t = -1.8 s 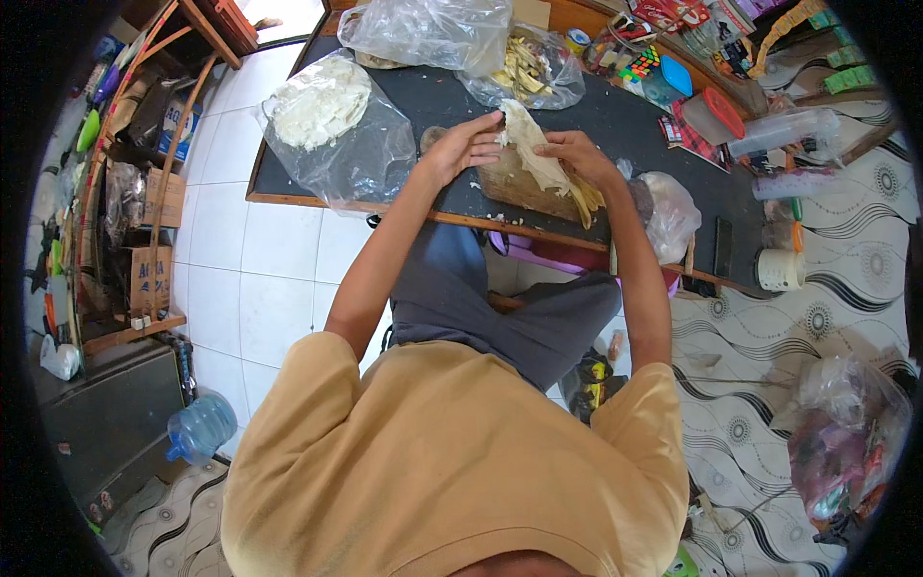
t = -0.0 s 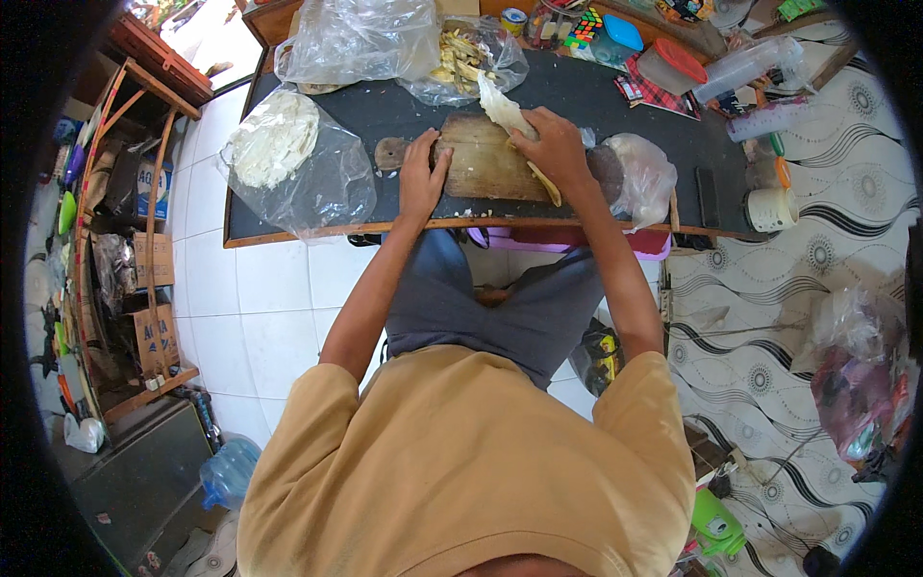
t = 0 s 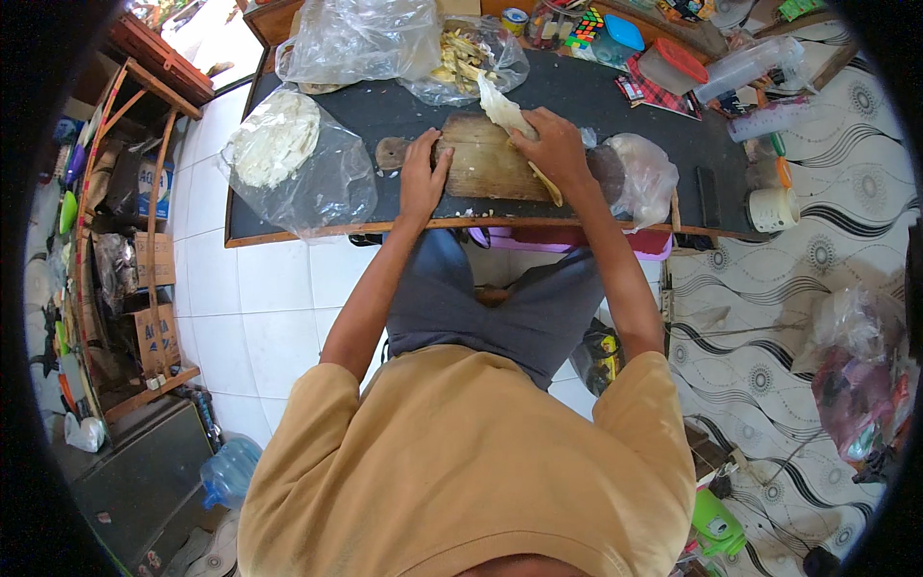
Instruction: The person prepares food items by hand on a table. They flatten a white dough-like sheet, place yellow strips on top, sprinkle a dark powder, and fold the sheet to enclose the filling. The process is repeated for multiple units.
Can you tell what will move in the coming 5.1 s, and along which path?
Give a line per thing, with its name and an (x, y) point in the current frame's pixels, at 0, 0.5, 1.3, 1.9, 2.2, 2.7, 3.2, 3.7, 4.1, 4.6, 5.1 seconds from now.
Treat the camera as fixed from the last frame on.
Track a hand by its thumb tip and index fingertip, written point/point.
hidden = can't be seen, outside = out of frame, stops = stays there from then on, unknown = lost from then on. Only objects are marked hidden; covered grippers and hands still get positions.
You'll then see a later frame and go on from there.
rolled white pastry wrapper: (503, 110) (492, 120) (465, 117) (466, 115) (470, 130) (483, 133) (484, 130) (579, 74) (562, 88) (564, 88) (571, 94)
left hand: (449, 151)/(436, 133) (448, 152)/(437, 136) (465, 129)/(471, 137) (477, 121)/(465, 133) (463, 122)/(450, 130) (474, 122)/(471, 122) (475, 116)/(466, 118) (474, 147)/(435, 121) (475, 152)/(442, 127) stops
right hand: (513, 134)/(523, 116) (499, 146)/(507, 125) (480, 143)/(485, 134) (475, 157)/(478, 135) (483, 145)/(499, 127) (481, 156)/(476, 140) (483, 138)/(473, 138) (576, 81)/(572, 82) (559, 93)/(567, 101) (561, 98)/(573, 105) (577, 96)/(584, 104)

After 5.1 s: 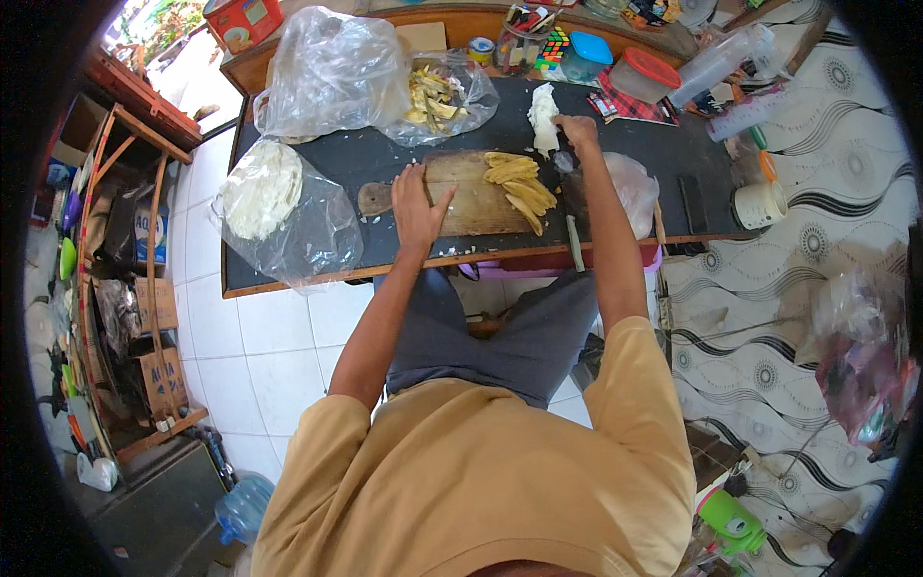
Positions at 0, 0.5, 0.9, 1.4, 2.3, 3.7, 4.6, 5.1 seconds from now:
clear plastic bag of white wrappers: (283, 211) (283, 211) (285, 208) (279, 233) (301, 233) (310, 258) stops
left hand: (451, 188)/(421, 167) (373, 242)/(324, 225) (299, 263)/(291, 258) (293, 279)/(296, 281) (358, 294)/(293, 268) (402, 285)/(396, 276) stops
right hand: (554, 118)/(563, 126) (472, 186)/(479, 194) (380, 249)/(383, 249) (337, 284)/(320, 266) (363, 244)/(364, 237) (348, 221)/(353, 207) (340, 219)/(343, 210) (362, 235)/(359, 232)

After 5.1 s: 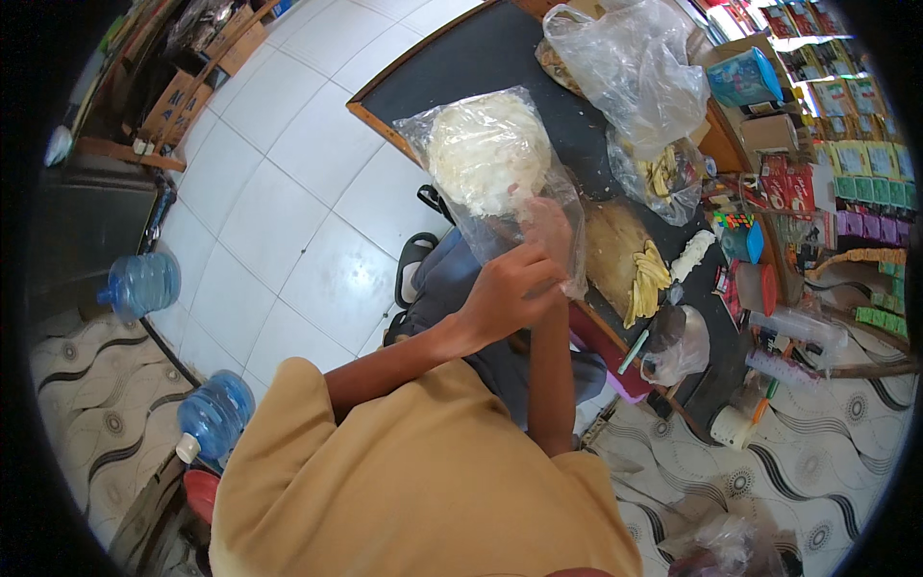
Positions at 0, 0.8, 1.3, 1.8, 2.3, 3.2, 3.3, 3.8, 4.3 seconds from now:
clear plastic bag of white wrappers: (496, 176) (503, 178) (505, 180) (504, 181) (509, 184) (532, 154) (525, 103) outside (530, 139)
small stack of white wrappers: hidden (485, 161) (487, 165) (487, 168) (503, 186) (735, 364) (754, 384) (706, 309) (631, 248)
left hand: (554, 286)/(557, 278) (552, 281)/(552, 272) (551, 284)/(553, 275) (551, 284)/(552, 275) (556, 281)/(557, 272) (533, 54)/(535, 65) outside outside (528, 193)/(524, 192)
right hand: (534, 201)/(527, 193) (515, 167)/(513, 141) (512, 206)/(518, 188) (508, 220)/(517, 190) (531, 224)/(541, 186) (752, 395)/(754, 368) (765, 411)/(772, 386) (725, 328)/(721, 305) (638, 267)/(653, 245)

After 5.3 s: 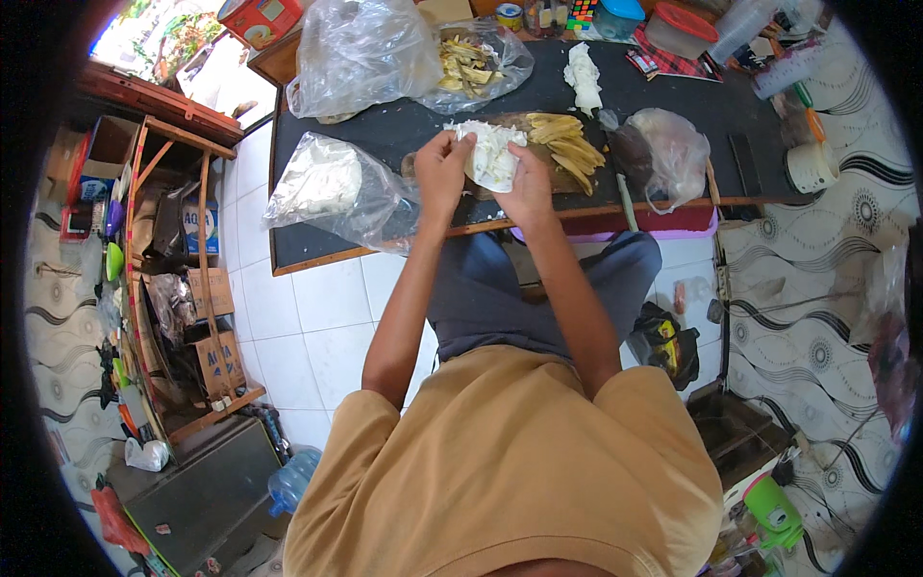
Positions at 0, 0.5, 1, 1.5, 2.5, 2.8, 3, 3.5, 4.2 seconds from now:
small stack of white wrappers: (490, 153) (469, 145) (479, 126) (464, 112) (453, 105) (407, 84) (361, 114) (343, 190) (352, 183)
left hand: (471, 134)/(471, 151) (474, 108)/(461, 104) (469, 86)/(453, 96) (463, 62)/(453, 75) (426, 67)/(419, 68) (357, 56)/(359, 59) (292, 90)/(300, 95) (319, 200)/(321, 198) (313, 207)/(318, 202)
right hand: (509, 145)/(490, 134) (518, 134)/(478, 134) (524, 128)/(491, 120) (499, 143)/(510, 138) (473, 74)/(463, 69) (414, 48)/(405, 47) (333, 65)/(336, 60) (345, 190)/(343, 173) (344, 219)/(348, 212)

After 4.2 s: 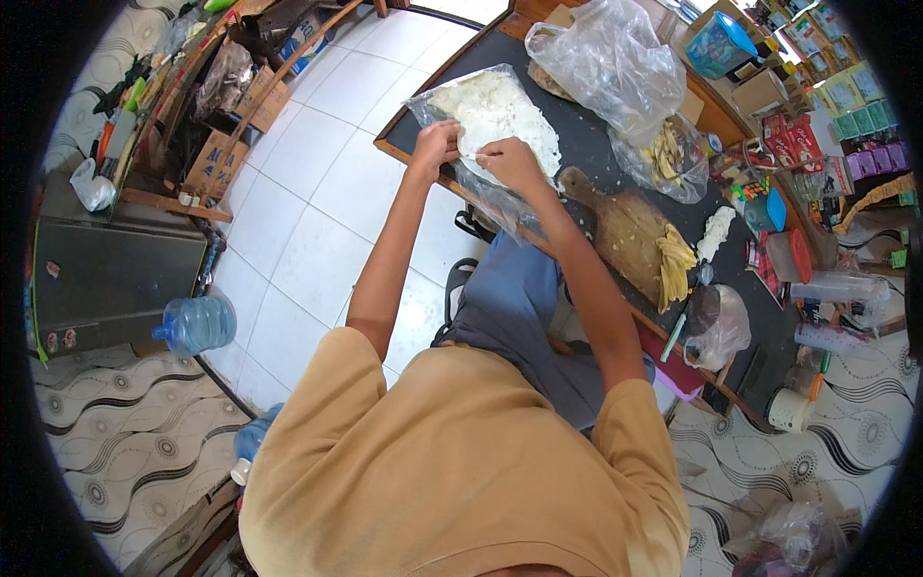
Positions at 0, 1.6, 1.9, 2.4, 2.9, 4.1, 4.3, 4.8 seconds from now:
round white wrapper sheet with holes: hidden (507, 147) (517, 155) (512, 143) (533, 135) (612, 141) (631, 154) (649, 199)
left hand: (457, 125)/(460, 123) (476, 147)/(455, 127) (498, 154)/(491, 133) (474, 161)/(476, 158) (466, 166)/(468, 160) (636, 102)/(647, 85) (646, 127)/(641, 124) (673, 166)/(662, 164)
right hand: (477, 160)/(481, 157) (503, 140)/(507, 138) (517, 129)/(520, 128) (536, 121)/(534, 124) (566, 108)/(560, 111) (647, 108)/(636, 112) (672, 132)/(664, 135) (684, 192)/(679, 193)

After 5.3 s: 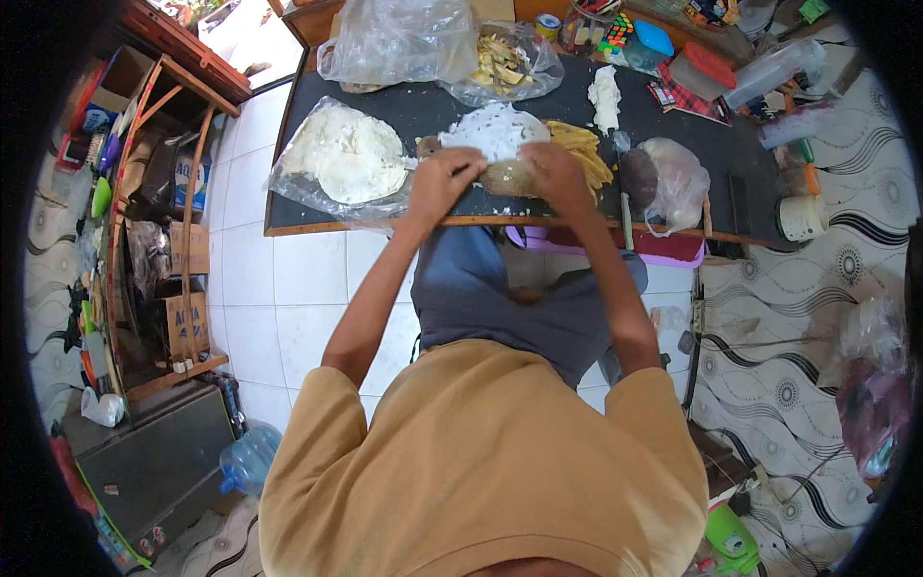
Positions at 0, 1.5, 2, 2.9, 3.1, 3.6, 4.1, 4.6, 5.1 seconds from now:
round white wrapper sheet with holes: (495, 137) (493, 158) stops
round white wrapper sheet with holes: hidden hidden hidden (350, 159) (357, 152) (337, 145) (360, 109) (403, 82) (466, 98)
left hand: (481, 165)/(479, 159) (350, 210)/(356, 188) (348, 203)/(348, 192) (336, 159)/(332, 161) (339, 142)/(336, 140) (329, 108)/(325, 107) (325, 89)/(326, 81) (351, 74)/(353, 72) (413, 78)/(416, 75)
right hand: (526, 160)/(524, 150) (526, 215)/(530, 193) (526, 216)/(531, 195) (501, 191)/(507, 168) (389, 170)/(400, 127) (340, 136)/(346, 98) (359, 72)/(362, 67) (410, 45)/(411, 38) (495, 63)/(494, 60)

